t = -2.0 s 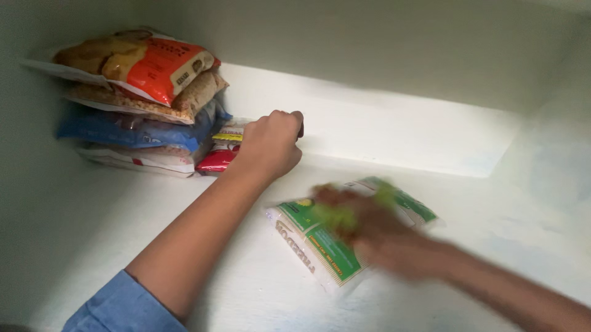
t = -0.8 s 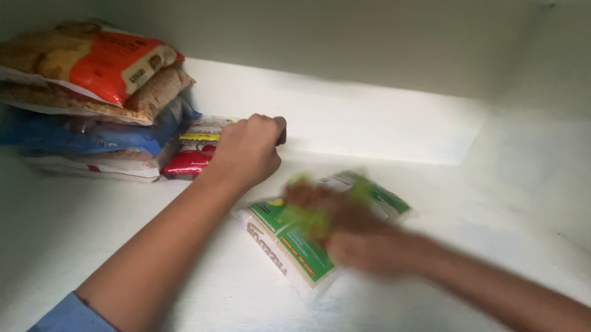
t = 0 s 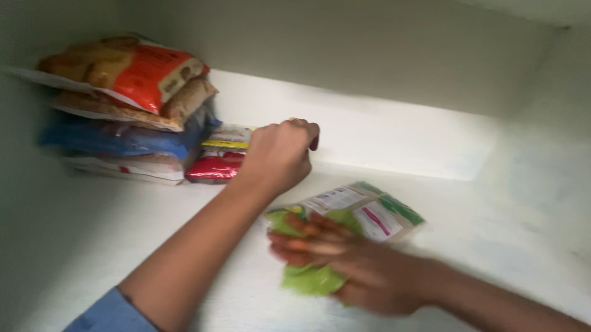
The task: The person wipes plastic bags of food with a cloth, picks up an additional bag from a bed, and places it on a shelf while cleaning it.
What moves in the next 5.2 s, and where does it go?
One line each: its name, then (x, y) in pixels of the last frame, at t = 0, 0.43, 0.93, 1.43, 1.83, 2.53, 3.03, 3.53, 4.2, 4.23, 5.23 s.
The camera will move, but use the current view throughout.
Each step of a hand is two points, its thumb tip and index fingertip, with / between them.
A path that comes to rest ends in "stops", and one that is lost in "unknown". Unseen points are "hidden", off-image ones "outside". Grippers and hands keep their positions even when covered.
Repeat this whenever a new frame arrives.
light green cloth: (312, 252) (353, 182) (279, 246) (335, 198) (314, 232) (282, 266) (316, 259) (289, 259) (284, 226) (283, 227) (320, 193)
left hand: (298, 148)/(309, 147) (305, 145)/(314, 145) (303, 145)/(311, 144) (303, 151)/(313, 152) (302, 156)/(311, 154) (288, 168)/(294, 164) (274, 227)/(265, 219) (250, 221)/(254, 217) (253, 216)/(250, 209) (251, 215)/(251, 209) (273, 206)/(283, 173)
right hand: (319, 271)/(283, 237) (361, 188)/(344, 185) (293, 280)/(247, 251) (332, 216)/(321, 201) (304, 241)/(279, 215) (289, 314)/(253, 293) (311, 263)/(300, 261) (294, 280)/(273, 275) (303, 237)/(272, 220) (305, 232)/(272, 209) (337, 204)/(325, 194)

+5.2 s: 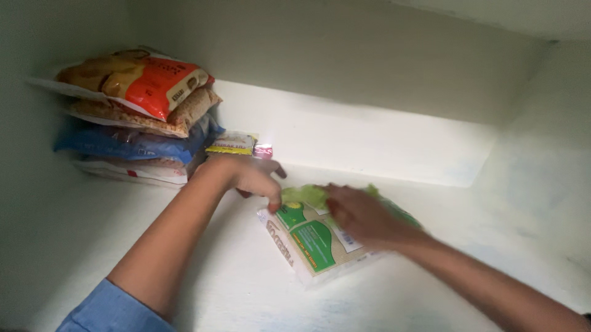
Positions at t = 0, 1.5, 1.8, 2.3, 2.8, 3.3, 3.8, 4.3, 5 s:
light green cloth: (316, 196) (372, 184) (375, 203) (367, 240) (360, 243) (361, 237) (365, 238) (347, 230) (344, 250)
left hand: (270, 209)/(280, 177) (377, 274)/(359, 161) (377, 275)/(363, 162) (373, 274)/(357, 166) (373, 273)/(356, 168) (372, 276)/(351, 173) (375, 278)/(348, 180) (387, 213)/(352, 154) (377, 192)/(353, 150)
right hand: (332, 207)/(321, 197) (378, 199)/(381, 208) (357, 243)/(348, 244) (356, 244)/(345, 235) (378, 246)/(369, 240) (383, 248)/(368, 243) (388, 260)/(373, 252) (346, 259)/(335, 237) (367, 264)/(353, 256)

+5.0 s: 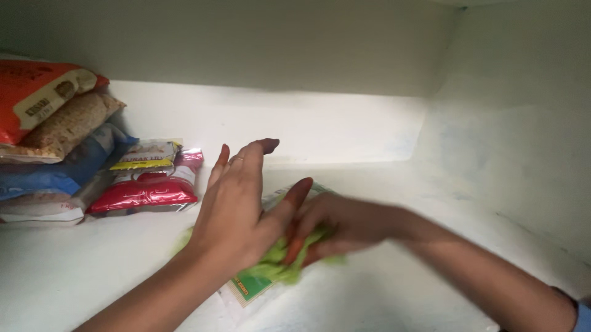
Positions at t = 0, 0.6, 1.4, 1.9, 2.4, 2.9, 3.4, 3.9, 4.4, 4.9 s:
green and beige salt bag: (273, 236) (273, 236) (273, 236) (273, 236) (287, 230) (279, 221) (279, 220) (303, 217) (292, 209) (293, 217)
light green cloth: (277, 258) (296, 219) (311, 217) (322, 209) (320, 203) (332, 195) (361, 202) (400, 177) (363, 162) (345, 149)
left hand: (299, 190)/(269, 146) (316, 260)/(271, 170) (274, 260)/(272, 206) (252, 322)/(274, 209) (246, 319)/(264, 244) (249, 279)/(244, 284) (247, 293)/(233, 283) (264, 206)/(230, 220) (242, 159)/(240, 162) (272, 161)/(266, 184)
right hand: (303, 268)/(288, 263) (322, 254)/(307, 239) (352, 233)/(338, 230) (361, 226)/(354, 222) (369, 227)/(370, 209) (367, 216)/(368, 204) (364, 211)/(376, 211) (392, 154)/(390, 162) (354, 136)/(351, 138) (334, 136)/(340, 133)

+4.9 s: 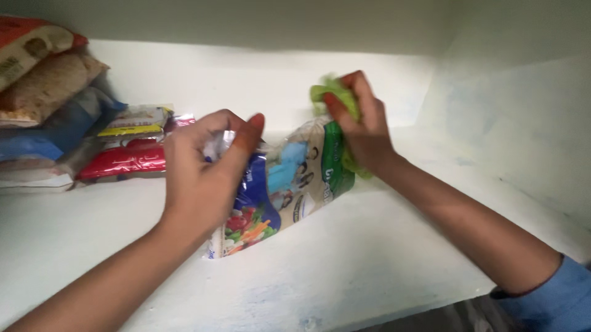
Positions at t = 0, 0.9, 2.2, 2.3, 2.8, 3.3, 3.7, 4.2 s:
green and beige salt bag: (282, 185) (284, 187) (259, 170) (255, 180) stops
light green cloth: (342, 115) (331, 100) (288, 144) (312, 151) (294, 152) (260, 191) (302, 169) (221, 223)
left hand: (258, 125)/(253, 150) (242, 116)/(210, 158) (266, 146)/(251, 134) (254, 132)/(238, 128) (225, 104)/(213, 124) (192, 70)/(191, 91) (196, 71)/(191, 88) (239, 94)/(217, 81)
right hand: (330, 101)/(337, 98) (301, 116)/(305, 122) (288, 129)/(280, 138) (265, 162)/(269, 151) (284, 152)/(265, 140) (234, 238)/(190, 215) (299, 185)/(276, 145) (217, 253)/(201, 215)

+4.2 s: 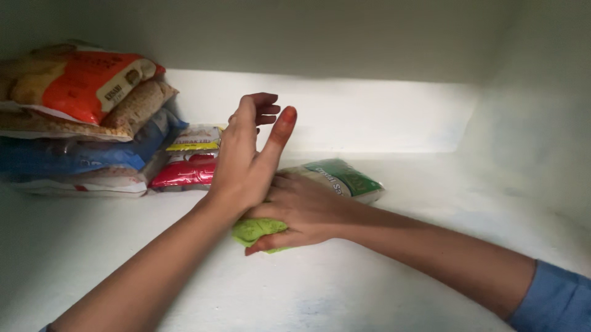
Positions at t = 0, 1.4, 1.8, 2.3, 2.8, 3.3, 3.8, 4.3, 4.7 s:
green and beige salt bag: (300, 196) (300, 196) (300, 196) (300, 196) (294, 201) (278, 242) (299, 203) (309, 191) (281, 157)
light green cloth: (263, 231) (316, 181) (316, 157) (317, 173) (327, 167) (311, 155) (375, 84) (330, 128) (319, 114)
left hand: (292, 116)/(270, 104) (322, 151)/(297, 126) (316, 153)/(291, 130) (327, 215)/(295, 169) (313, 196)/(262, 190) (301, 209)/(277, 212) (328, 177)/(295, 111) (306, 200)/(325, 155) (278, 166)/(274, 131)
right hand: (259, 257)/(245, 222) (277, 201)/(274, 193) (313, 165)/(308, 165) (309, 183)/(310, 178) (316, 165)/(335, 179) (304, 159)/(309, 158) (366, 80)/(362, 70) (337, 139)/(325, 131) (319, 132)/(307, 94)

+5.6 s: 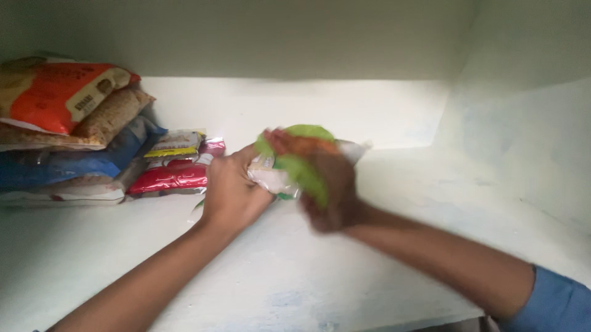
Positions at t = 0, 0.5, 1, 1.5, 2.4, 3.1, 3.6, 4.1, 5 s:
green and beige salt bag: (277, 172) (278, 168) (275, 168) (279, 168) (279, 162) (280, 206) (273, 206) stops
light green cloth: (300, 159) (301, 149) (301, 147) (306, 149) (353, 82) (350, 128) (277, 232) (280, 233) (270, 232)
left hand: (278, 172)/(275, 152) (272, 170)/(268, 152) (271, 171)/(265, 147) (274, 172)/(273, 148) (266, 159)/(243, 120) (243, 165)/(225, 164) (268, 166)/(282, 180) (281, 168)/(279, 192) (277, 166)/(284, 185)
right hand: (301, 185)/(281, 140) (299, 195)/(286, 135) (284, 210)/(285, 144) (297, 202)/(295, 141) (385, 88)/(368, 77) (368, 94)/(338, 93) (266, 275)/(218, 266) (269, 272)/(237, 257) (269, 262)/(234, 254)

